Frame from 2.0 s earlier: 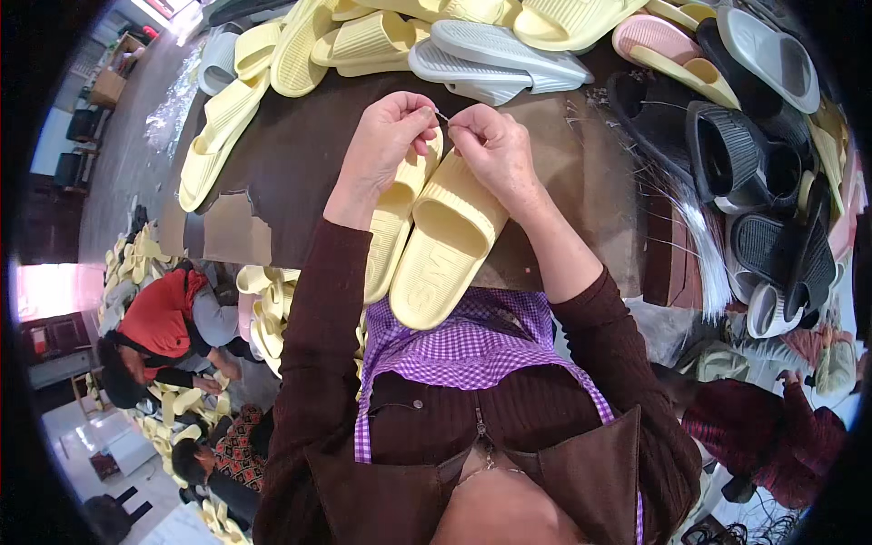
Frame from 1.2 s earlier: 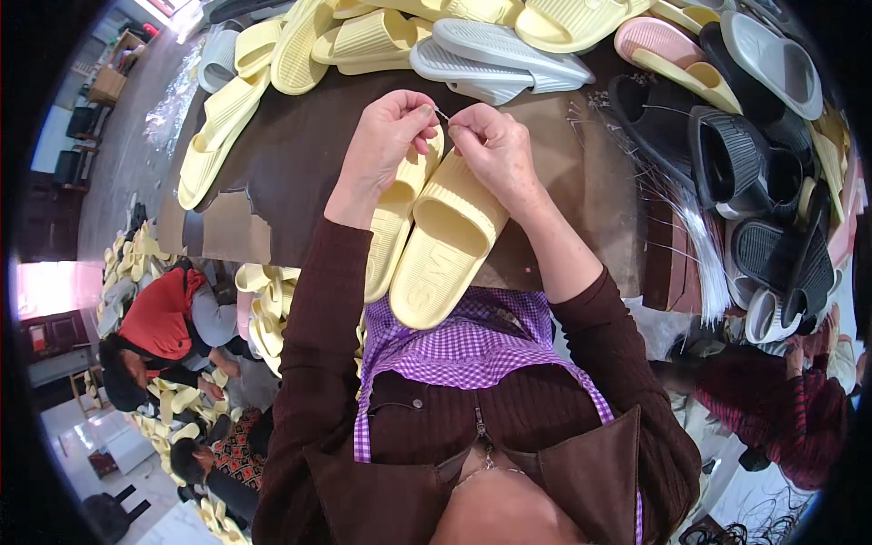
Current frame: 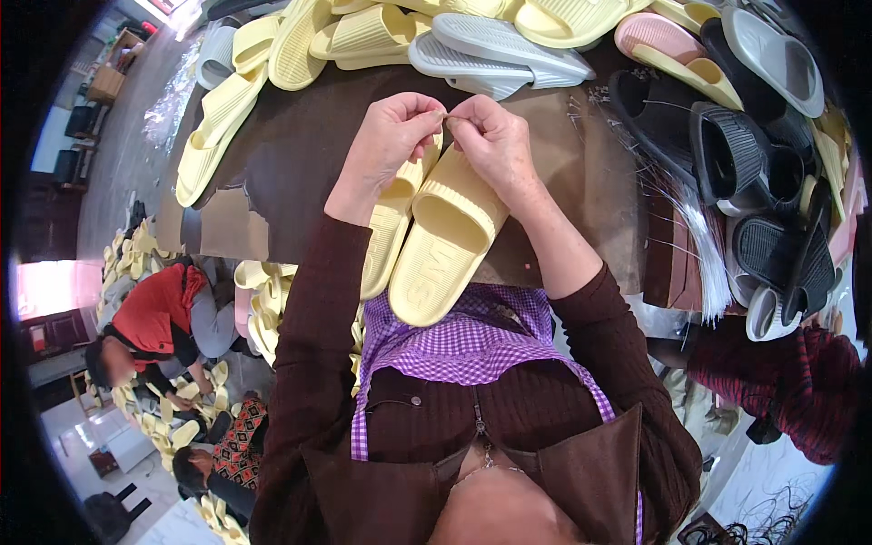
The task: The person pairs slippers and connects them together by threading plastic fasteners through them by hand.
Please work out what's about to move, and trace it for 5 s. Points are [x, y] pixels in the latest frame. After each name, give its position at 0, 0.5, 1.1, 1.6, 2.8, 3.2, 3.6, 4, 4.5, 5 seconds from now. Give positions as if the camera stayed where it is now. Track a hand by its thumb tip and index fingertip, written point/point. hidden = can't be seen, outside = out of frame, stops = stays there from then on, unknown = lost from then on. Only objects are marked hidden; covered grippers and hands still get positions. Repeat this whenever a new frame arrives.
yellow slide slipper: [390, 218] [390, 218] [412, 206] [369, 168] hidden outside outside hidden hidden hidden
yellow slide slipper: [446, 234] [446, 234] [488, 207] [469, 161] hidden outside hidden hidden hidden hidden
left hand: [441, 115]/[445, 116] [335, 140]/[327, 116] [369, 240]/[359, 207] [390, 242]/[394, 215] [385, 211]/[385, 207] [381, 213]/[383, 208] [379, 212]/[381, 205] [117, 193]/[143, 152] [129, 278]/[139, 233] [136, 261]/[144, 206]
right hand: [456, 120]/[456, 120] [519, 139]/[515, 122] [482, 265]/[483, 244] [478, 261]/[465, 220] unknown

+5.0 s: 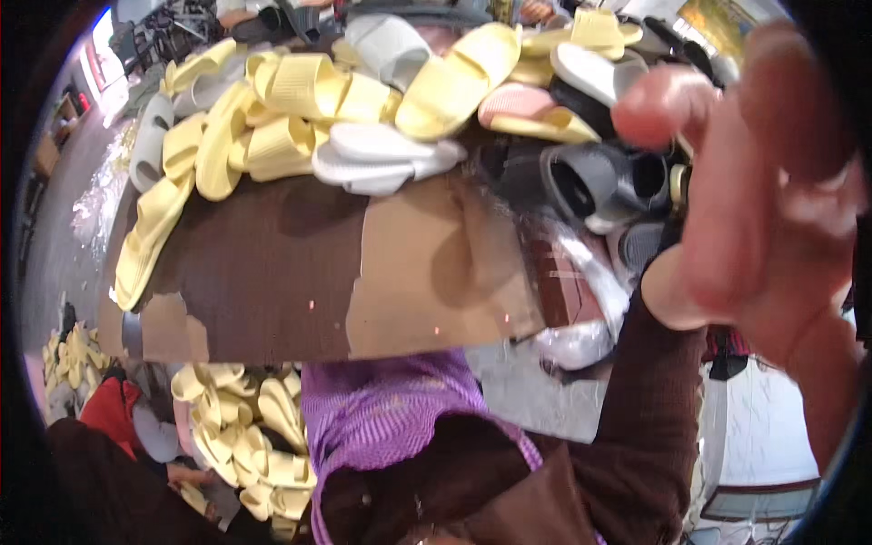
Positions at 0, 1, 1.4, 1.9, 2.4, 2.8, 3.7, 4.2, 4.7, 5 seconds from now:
yellow slide slipper: [443, 98] [443, 98] [443, 98] [436, 100] [427, 84] [294, 235] [304, 314] [217, 324] [283, 288] [283, 288]
yellow slide slipper: [484, 54] [484, 54] [484, 54] [478, 59] [496, 57] [366, 147] [380, 265] [416, 276] [377, 289] [377, 289]
left hand: [109, 354]/[111, 306] [84, 378]/[55, 317] [102, 408]/[62, 360] unknown

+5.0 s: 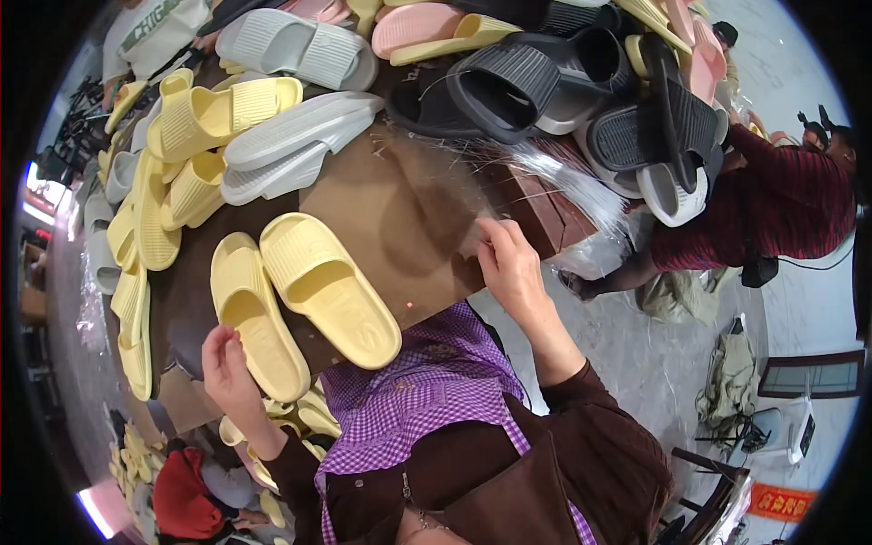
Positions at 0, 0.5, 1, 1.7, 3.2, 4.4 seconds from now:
thin clear plastic fastener: hidden hidden [441, 258] [353, 326] [274, 227] [301, 319]
left hand: [230, 341]/[224, 327] [267, 342]/[261, 325] [410, 304]/[421, 280] [279, 330]/[299, 320] [332, 261]/[332, 262] [267, 352]/[276, 355]
right hand: [481, 243]/[481, 223] [471, 240]/[471, 231] [429, 309]/[427, 304] [466, 228]/[456, 212] [289, 234]/[285, 227] [301, 211]/[296, 206]

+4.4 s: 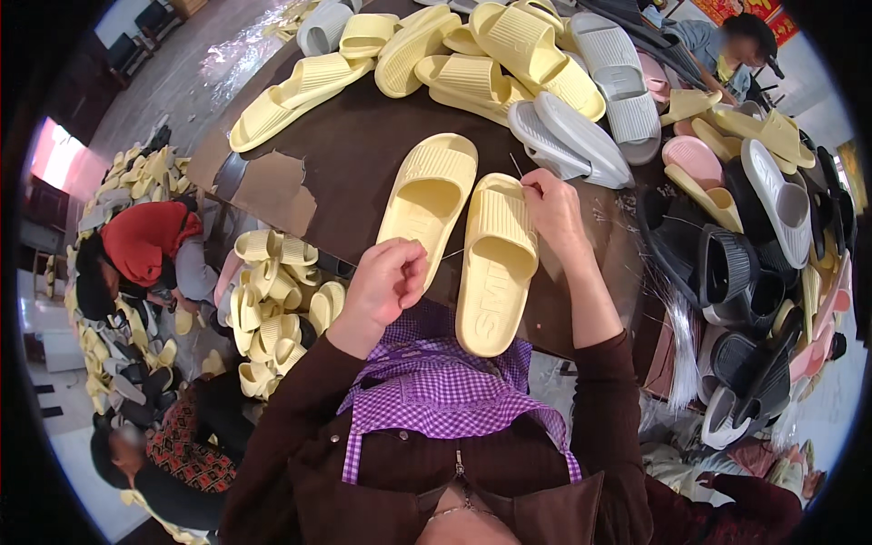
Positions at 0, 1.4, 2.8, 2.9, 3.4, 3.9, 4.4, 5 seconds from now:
yellow slide slipper: [428, 207] [427, 206] [447, 239] stops
thin clear plastic fastener: [456, 251] [465, 222] [503, 158] [508, 159] [509, 163] [507, 165] [507, 174] hidden
left hand: [412, 244]/[415, 253] [447, 198]/[444, 198] [490, 160]/[492, 159] [494, 160]/[498, 160] [495, 156]/[500, 162] [497, 160]/[500, 167] [503, 171]/[504, 173] [383, 216]/[381, 201]
right hand: [529, 186]/[528, 178] [463, 145]/[464, 144] [525, 166]/[520, 160] [522, 172]/[518, 165] [523, 176]/[522, 169] [517, 178]/[517, 172] [515, 181]/[515, 176] [563, 282]/[564, 271]

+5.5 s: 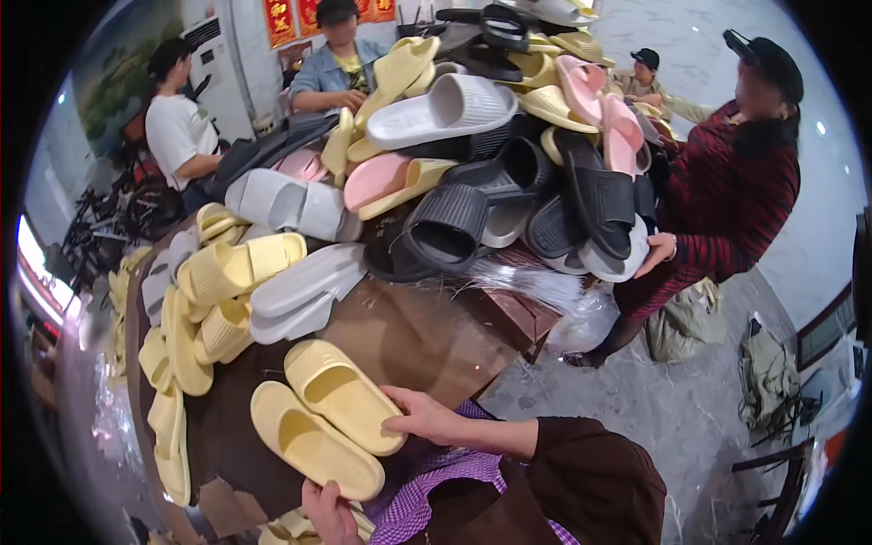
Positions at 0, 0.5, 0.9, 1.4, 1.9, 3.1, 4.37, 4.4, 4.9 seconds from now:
yellow slide slipper: [315, 440] [279, 445] [274, 437] [283, 389] outside hidden hidden hidden hidden
yellow slide slipper: [345, 395] [322, 401] [335, 397] [345, 317] outside [445, 55] stops
light gray slide slipper: [307, 279] [307, 279] [307, 279] [307, 279] [307, 279] [307, 279] [368, 362] [368, 365] [342, 392]
light gray slide slipper: [294, 317] [294, 317] [294, 317] [294, 317] [294, 317] [294, 317] [251, 458] [256, 468] [287, 427]
left hand: [334, 482]/[325, 469] [337, 463]/[314, 447] [335, 465]/[311, 450] [311, 455]/[308, 449] [306, 459]/[306, 452] [267, 340]/[256, 315] [175, 475]/[171, 461] [173, 471]/[168, 457] [217, 383]/[207, 368]
right hand: [385, 424]/[371, 394] [372, 437]/[361, 410] [378, 439]/[365, 411] [414, 372]/[400, 326] outside [358, 386]/[338, 371] [403, 289]/[395, 287] [397, 290]/[389, 288] [339, 334]/[334, 323]

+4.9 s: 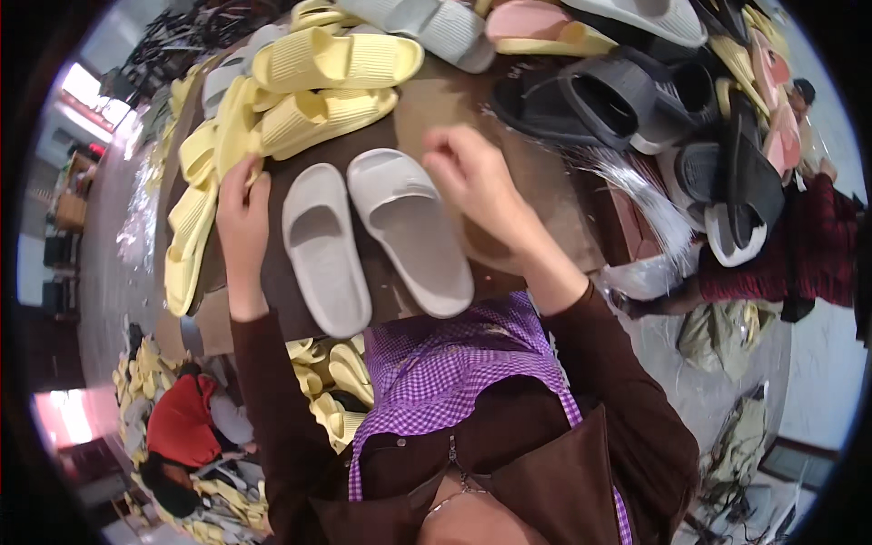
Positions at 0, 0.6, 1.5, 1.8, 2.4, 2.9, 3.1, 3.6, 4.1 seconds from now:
thin clear plastic fastener: hidden hidden [471, 226] [427, 277] [423, 292] [406, 290] [382, 243] [393, 254] [396, 263]
left hand: [261, 178]/[254, 159] [325, 278]/[322, 260] [437, 290]/[438, 278] [424, 320]/[425, 310] [436, 339]/[436, 334] [409, 306]/[408, 303] [376, 254]/[374, 254] [389, 274]/[386, 279] [385, 278]/[377, 292]
right hand: [437, 155]/[435, 141] [567, 211]/[565, 204] [471, 278]/[471, 275] [448, 304]/[447, 300] [454, 325]/[453, 321] [429, 291]/[429, 286] [403, 244]/[404, 241] [414, 252]/[411, 249] [423, 257]/[421, 254]

